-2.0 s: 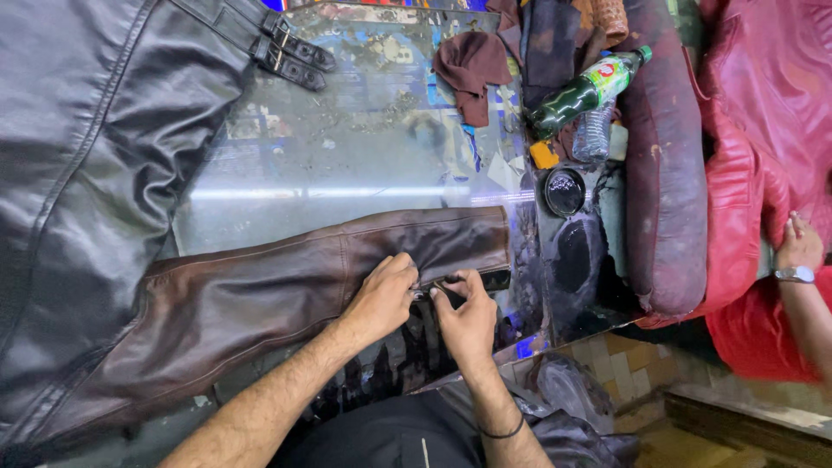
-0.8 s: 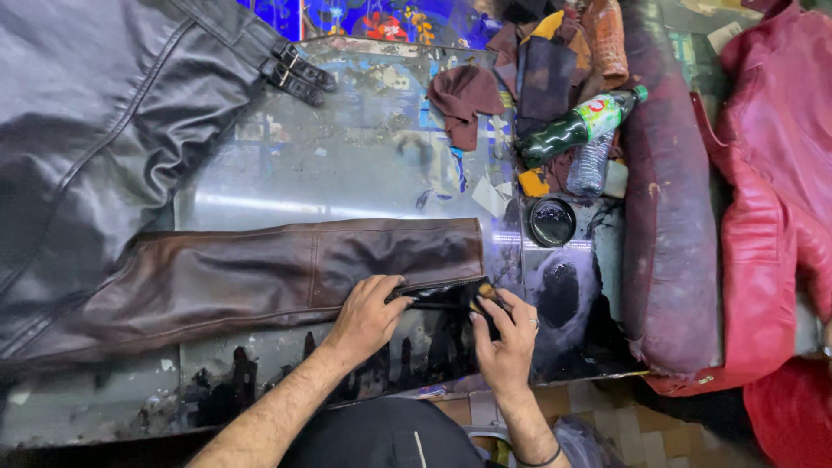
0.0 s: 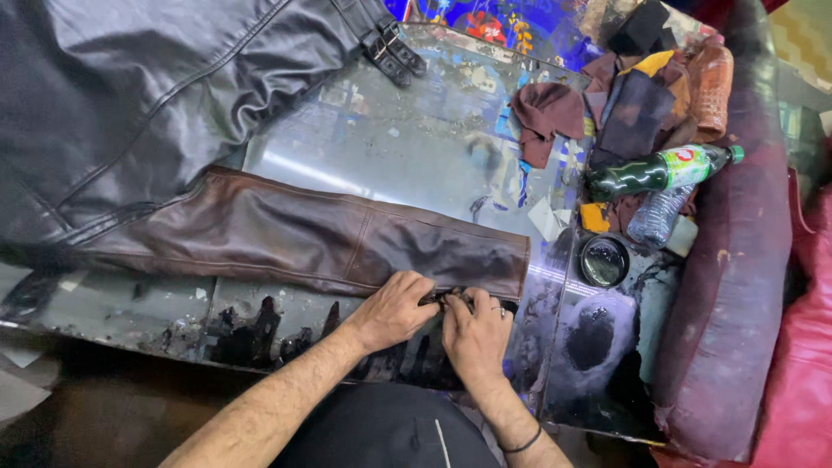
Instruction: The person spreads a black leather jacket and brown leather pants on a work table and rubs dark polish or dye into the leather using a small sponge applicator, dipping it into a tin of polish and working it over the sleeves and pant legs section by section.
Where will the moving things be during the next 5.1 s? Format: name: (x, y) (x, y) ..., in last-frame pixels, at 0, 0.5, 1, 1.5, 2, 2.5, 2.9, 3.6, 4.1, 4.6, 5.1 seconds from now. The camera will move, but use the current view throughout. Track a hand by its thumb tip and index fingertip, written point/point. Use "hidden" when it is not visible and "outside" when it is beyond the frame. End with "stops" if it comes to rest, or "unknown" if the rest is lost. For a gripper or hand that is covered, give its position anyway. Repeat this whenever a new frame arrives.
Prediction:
small dye-stained sponge: (455, 300) (475, 310) (543, 319) (548, 320) (547, 330) (563, 299) (555, 291) (520, 266) (538, 264) (559, 260) (507, 265)
left hand: (428, 314)/(433, 306) (428, 316)/(432, 307) (449, 304)/(459, 296) (469, 297)/(483, 286) (481, 284)/(498, 254) (479, 295)/(503, 247) (480, 285)/(501, 234) (480, 287)/(506, 216) stops
right hand: (455, 310)/(456, 298) (472, 324)/(469, 310) (523, 331)/(532, 319) (537, 333)/(548, 324) (535, 344)/(547, 334) (552, 313)/(565, 301) (548, 307)/(558, 293) (534, 288)/(519, 272) (540, 301)/(528, 289) (562, 283)/(549, 271) (517, 296)/(500, 278)

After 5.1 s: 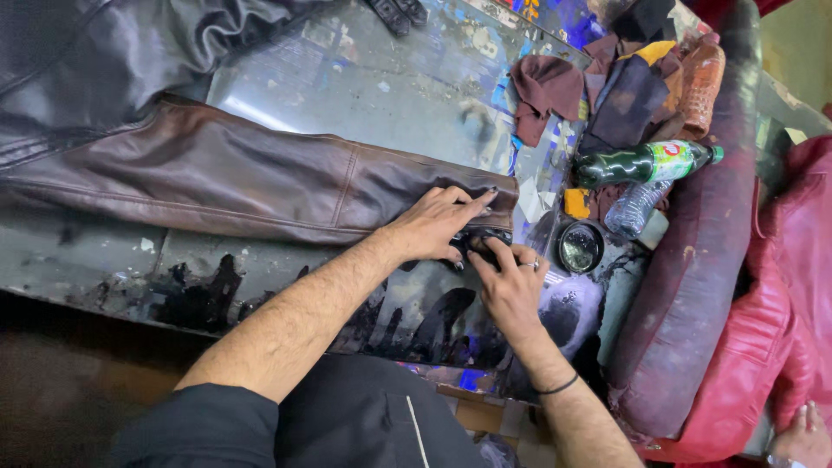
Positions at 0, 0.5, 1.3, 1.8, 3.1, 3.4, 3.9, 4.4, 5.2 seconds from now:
small dye-stained sponge: (484, 243) (510, 252) (535, 269) (490, 242) (530, 255) (513, 256) (601, 301) (610, 287) (566, 327)
leather jacket with brown sleeve: (307, 186) (307, 186) (307, 186) (301, 194) (299, 195) (296, 195) (355, 219) stops
left hand: (455, 264)/(491, 191) (463, 257)/(489, 197) (470, 224)/(497, 194) (469, 225)/(484, 191) (473, 229)/(490, 196) (468, 227)/(484, 198) (357, 221)/(374, 191) (323, 242)/(347, 187) (344, 254)/(372, 206)
right hand: (489, 275)/(475, 255) (519, 279)/(504, 261) (530, 283)/(539, 270) (479, 247)/(486, 238) (530, 264)/(520, 254) (514, 273)/(513, 261) (593, 309)/(610, 296) (586, 294)/(596, 283) (556, 342)/(563, 330)

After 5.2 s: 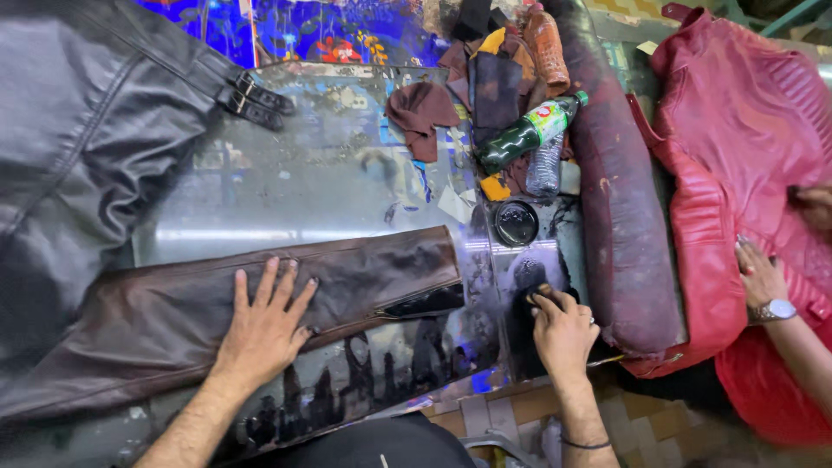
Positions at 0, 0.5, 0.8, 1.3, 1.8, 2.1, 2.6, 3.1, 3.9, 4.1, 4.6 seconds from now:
small dye-stained sponge: (539, 296) (536, 312) (478, 260) (476, 235) (485, 278) (483, 267) (489, 269) (480, 251) (454, 261) (479, 254) (423, 271)
left hand: (311, 333)/(315, 279) (404, 304)/(417, 266) (408, 306)/(423, 271) (414, 309)/(429, 275) (415, 314)/(430, 280) (407, 317)/(422, 281) (407, 324)/(419, 285) (413, 324)/(416, 278) (381, 332)/(384, 281) stops
right hand: (537, 314)/(538, 299) (530, 318)/(536, 305) (483, 283)/(486, 272) (481, 253)/(474, 247) (485, 292)/(474, 285) (486, 285)/(477, 280) (510, 292)/(504, 281) (474, 269)/(464, 261) (470, 272)/(467, 260) (473, 267)/(471, 257) (437, 277)/(432, 267)

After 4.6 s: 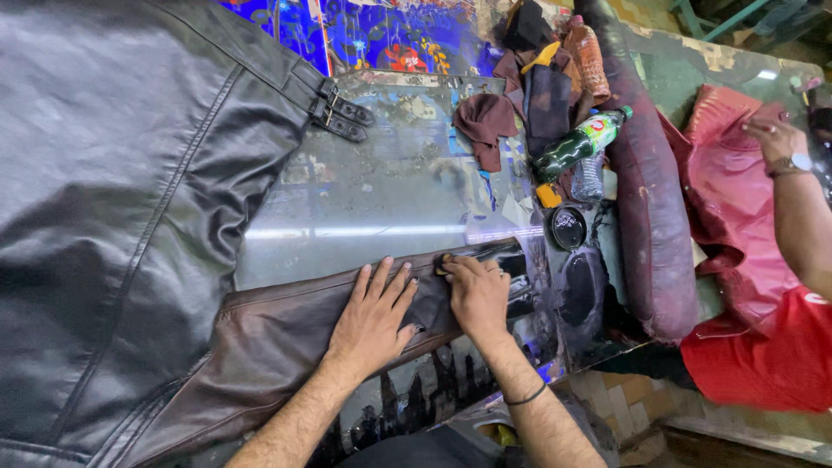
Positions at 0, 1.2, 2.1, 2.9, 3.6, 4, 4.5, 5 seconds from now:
small dye-stained sponge: (446, 266) (375, 283) (447, 267) (490, 282) (381, 292) (381, 282) (402, 305) (379, 331)
left hand: (415, 329)/(412, 281) (367, 337)/(359, 297) (366, 339)/(357, 302) (364, 345)/(367, 312) (356, 342)/(353, 320) (356, 343)/(351, 293) (359, 339)/(355, 291) (350, 330)/(343, 281)
right hand: (460, 272)/(455, 262) (402, 292)/(392, 281) (449, 280)/(445, 266) (494, 301)/(480, 291) (402, 306)/(390, 296) (398, 299)/(384, 291) (420, 318)/(407, 307) (393, 337)/(376, 329)

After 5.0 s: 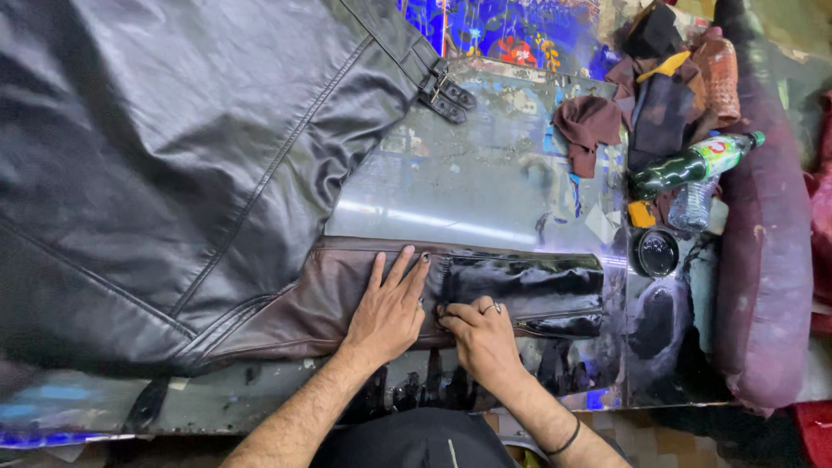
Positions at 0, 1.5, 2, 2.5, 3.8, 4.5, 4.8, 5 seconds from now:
small dye-stained sponge: (446, 315) (417, 318) (428, 304) (421, 318) (455, 269) (453, 278) (458, 258) (449, 321)
left hand: (419, 307)/(422, 260) (397, 294)/(402, 246) (395, 290)/(400, 242) (400, 293)/(407, 245) (419, 296)/(423, 252) stops
right hand: (457, 324)/(443, 313) (434, 319)/(421, 313) (439, 310)/(424, 305) (439, 323)/(430, 313) (479, 281)/(467, 267) (471, 296)/(454, 282) (469, 283)/(456, 265) (469, 340)/(451, 321)

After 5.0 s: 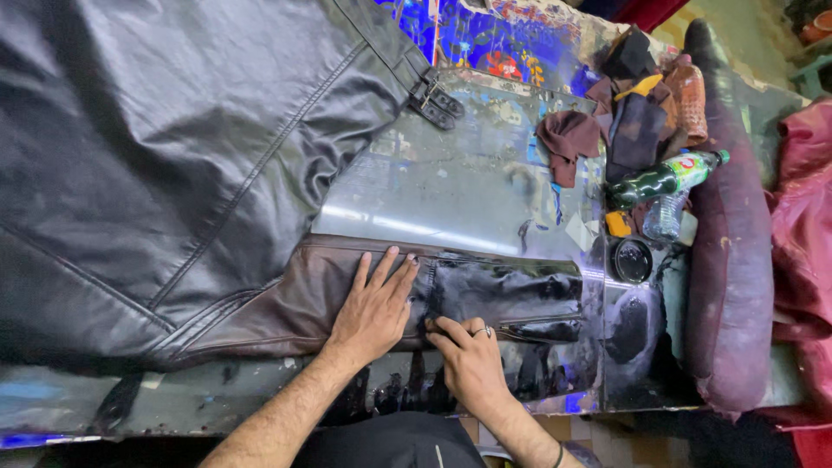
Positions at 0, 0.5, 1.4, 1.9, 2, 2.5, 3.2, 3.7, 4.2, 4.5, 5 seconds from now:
small dye-stained sponge: (433, 328) (427, 272) (590, 313) (403, 296) (380, 304) (378, 310) (413, 310) (431, 305) (432, 303) (509, 244) (539, 277)
left hand: (409, 306)/(412, 262) (381, 303)/(384, 262) (355, 302)/(347, 257) (358, 290)/(346, 247) (358, 291)/(346, 247) (366, 291)/(351, 245) (366, 286)/(355, 240) (366, 288)/(357, 242) (361, 283)/(352, 241) (427, 320)/(424, 299) (449, 332)/(445, 324)
right hand: (452, 347)/(435, 327) (454, 295)/(439, 278) (585, 327)/(587, 315) (435, 310)/(418, 300) (413, 316)/(397, 312) (404, 322)/(380, 320) (431, 317)/(423, 316) (448, 310)/(436, 310) (464, 298)/(442, 301) (521, 259)/(520, 248) (546, 296)/(549, 281)

